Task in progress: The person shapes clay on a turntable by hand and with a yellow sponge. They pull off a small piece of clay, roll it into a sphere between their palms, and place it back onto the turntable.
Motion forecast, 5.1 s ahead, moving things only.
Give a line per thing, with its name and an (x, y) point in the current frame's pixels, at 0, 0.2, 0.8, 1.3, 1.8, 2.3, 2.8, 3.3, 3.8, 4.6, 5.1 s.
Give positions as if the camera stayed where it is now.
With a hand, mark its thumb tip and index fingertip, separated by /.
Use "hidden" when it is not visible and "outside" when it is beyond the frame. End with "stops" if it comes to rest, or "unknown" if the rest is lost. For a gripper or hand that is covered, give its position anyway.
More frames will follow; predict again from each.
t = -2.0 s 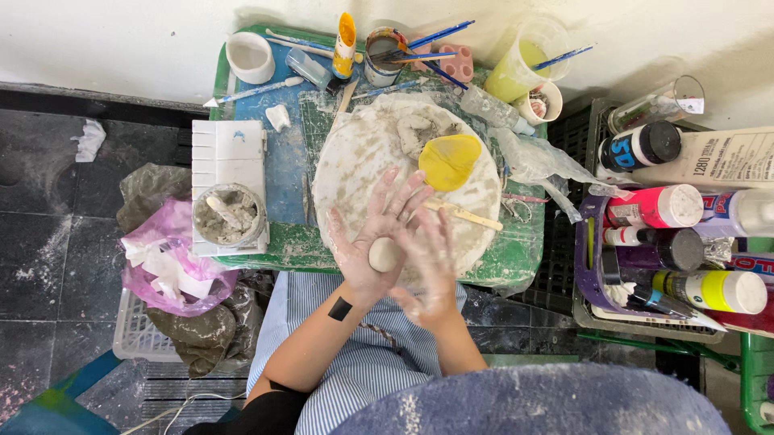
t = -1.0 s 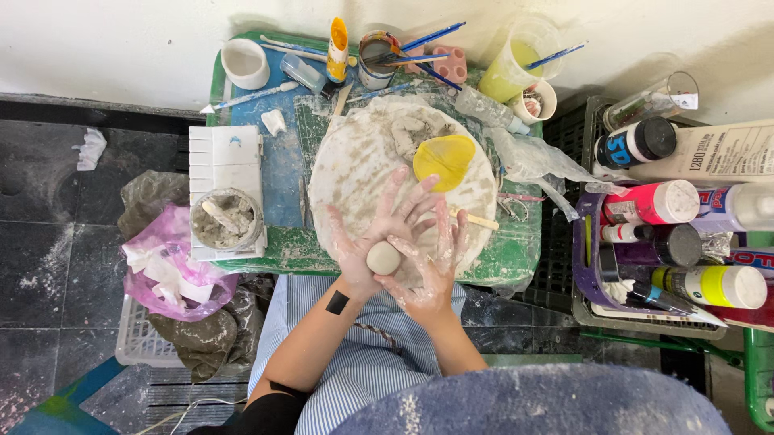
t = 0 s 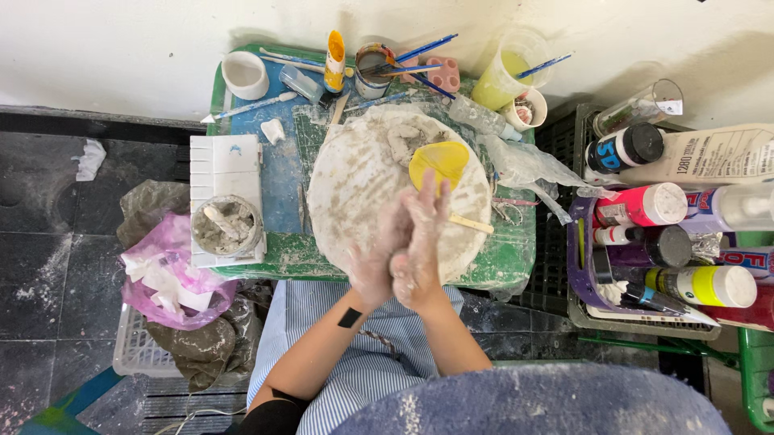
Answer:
left hand: (341, 239)/(405, 193) (368, 257)/(399, 192) (384, 247)/(384, 185) (318, 202)/(387, 170) (307, 236)/(369, 176) (303, 231)/(345, 172) (308, 233)/(349, 174) (310, 237)/(353, 177) (305, 211)/(383, 166) (321, 207)/(386, 175) (337, 222)/(385, 177)
right hand: (405, 264)/(412, 195) (391, 260)/(404, 190) (398, 250)/(403, 187) (365, 271)/(376, 230) (372, 280)/(399, 227) (375, 282)/(392, 228) (382, 259)/(392, 227) (378, 258)/(390, 225) (374, 272)/(389, 229) (368, 275)/(372, 249) (357, 245)/(367, 190)

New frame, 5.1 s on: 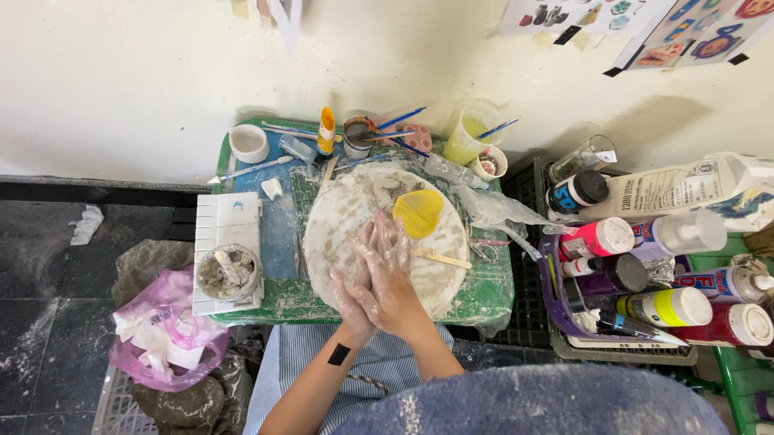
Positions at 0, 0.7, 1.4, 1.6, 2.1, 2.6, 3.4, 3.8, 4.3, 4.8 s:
flattened gray clay disc: (369, 282) (362, 275) (389, 267) (395, 266) (385, 255) (400, 258) (394, 256) (399, 261) (369, 257) (359, 227)
left hand: (331, 268)/(372, 228) (307, 253)/(346, 209) (357, 259)/(358, 225) (381, 273)/(386, 249) (393, 279)/(373, 239) (395, 286)/(384, 244) (390, 274)/(390, 247) (392, 274)/(395, 249) (384, 268)/(379, 242) (363, 245)/(357, 207)
right hand: (349, 288)/(357, 239) (368, 298)/(382, 252) (389, 286)/(396, 254) (392, 288)/(404, 255) (403, 282)/(404, 245) (400, 275)/(409, 243) (386, 276)/(412, 235) (391, 275)/(414, 241) (387, 279)/(415, 238) (432, 234)/(457, 204)

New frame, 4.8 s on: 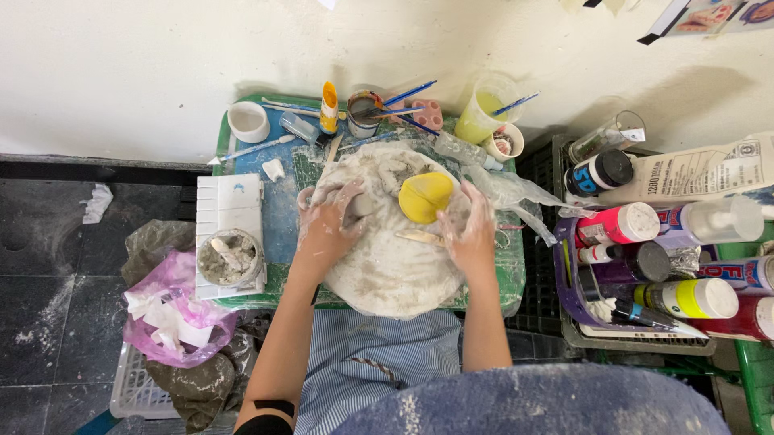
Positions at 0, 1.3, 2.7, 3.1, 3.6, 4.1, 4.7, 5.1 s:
small gray clay ball: hidden hidden (331, 127) (381, 241) (386, 246) (381, 236) (404, 262) (440, 272)
yellow sponge: (426, 197) (441, 199) (455, 199) stops
left hand: (368, 223)/(361, 184) (386, 178)/(388, 144) (350, 133)/(346, 125) (390, 257)/(391, 224) (390, 261)/(393, 236) (389, 250)/(387, 225) (415, 274)/(402, 240) (389, 287)/(368, 242)
right hand: (439, 213)/(467, 182) (421, 178)/(423, 155) (398, 156)/(401, 142) (414, 191)/(412, 155) (411, 186)/(416, 171) (452, 175)/(447, 167) (415, 247)/(407, 241) (467, 248)/(450, 274)

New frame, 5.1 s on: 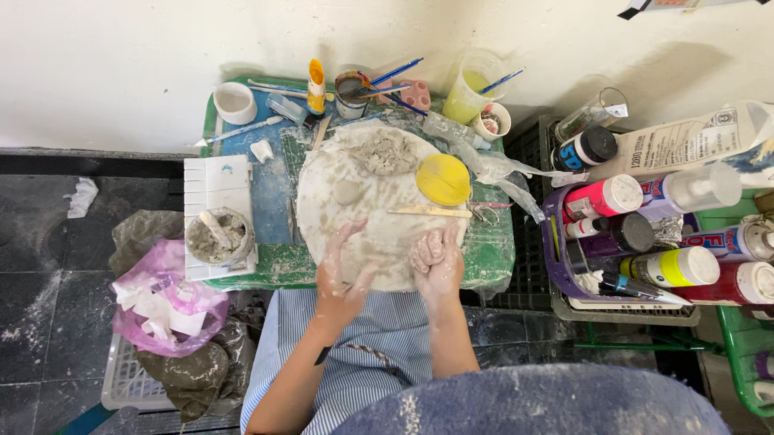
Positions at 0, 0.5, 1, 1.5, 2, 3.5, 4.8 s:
small gray clay ball: (428, 250) (373, 271) (393, 284) (403, 290) (402, 290) (388, 296) hidden
left hand: (376, 264)/(353, 220) (369, 240)/(374, 216) (383, 261)/(400, 232) (374, 275)/(403, 235) (374, 275)/(404, 244) (378, 255)/(386, 205) (375, 250)/(404, 236)
right hand: (454, 225)/(438, 252) (421, 279)/(426, 226) (395, 315)/(395, 236) (394, 279)/(417, 224) (411, 299)/(423, 228) (394, 341)/(405, 245) (381, 288)/(383, 243)

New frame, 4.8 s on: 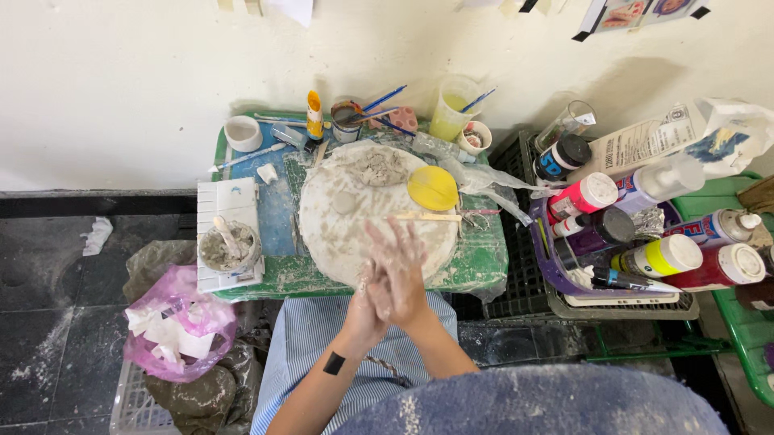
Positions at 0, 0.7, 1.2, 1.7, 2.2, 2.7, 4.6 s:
left hand: (368, 259)/(395, 247) (355, 260)/(364, 220) (358, 255)/(377, 222) (341, 242)/(370, 205) (342, 244)/(370, 212) (335, 228)/(372, 195) (393, 257)/(394, 213)
right hand: (370, 285)/(371, 244) (393, 274)/(376, 250) (390, 284)/(366, 246) (374, 303)/(369, 238) (358, 296)/(346, 246) (347, 324)/(337, 262) (397, 344)/(398, 256)

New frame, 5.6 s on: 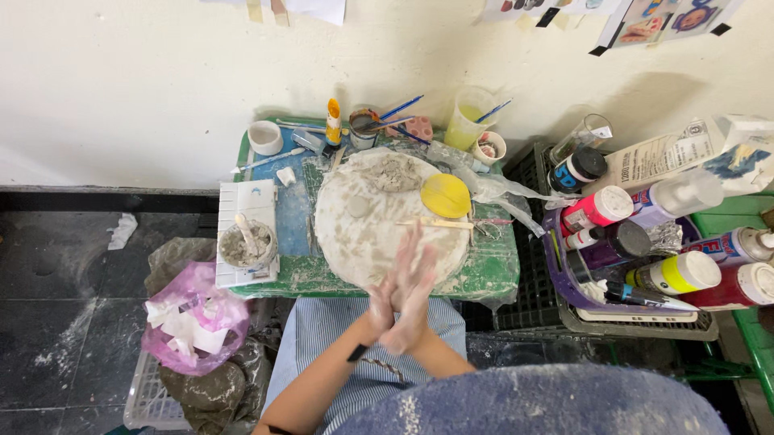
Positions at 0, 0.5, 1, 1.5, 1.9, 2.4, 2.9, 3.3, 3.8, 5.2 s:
small gray clay ball: (399, 292) (400, 292) (405, 294) (389, 284) (405, 282) (401, 279) (395, 277) (391, 275) (386, 273) hidden
left hand: (362, 289)/(401, 232) (403, 282)/(396, 233) (366, 272)/(399, 236) (343, 255)/(380, 217) (374, 266)/(391, 226) (355, 260)/(389, 220) (351, 256)/(385, 220) (346, 261)/(384, 222) (378, 248)/(400, 226) (402, 281)/(400, 248)
right hand: (396, 342)/(437, 253) (386, 313)/(398, 237) (388, 323)/(400, 240) (375, 306)/(388, 227) (402, 296)/(418, 221) (395, 301)/(414, 219) (375, 331)/(376, 263) (383, 339)/(384, 259) (407, 277)/(421, 229) (445, 301)/(420, 235)

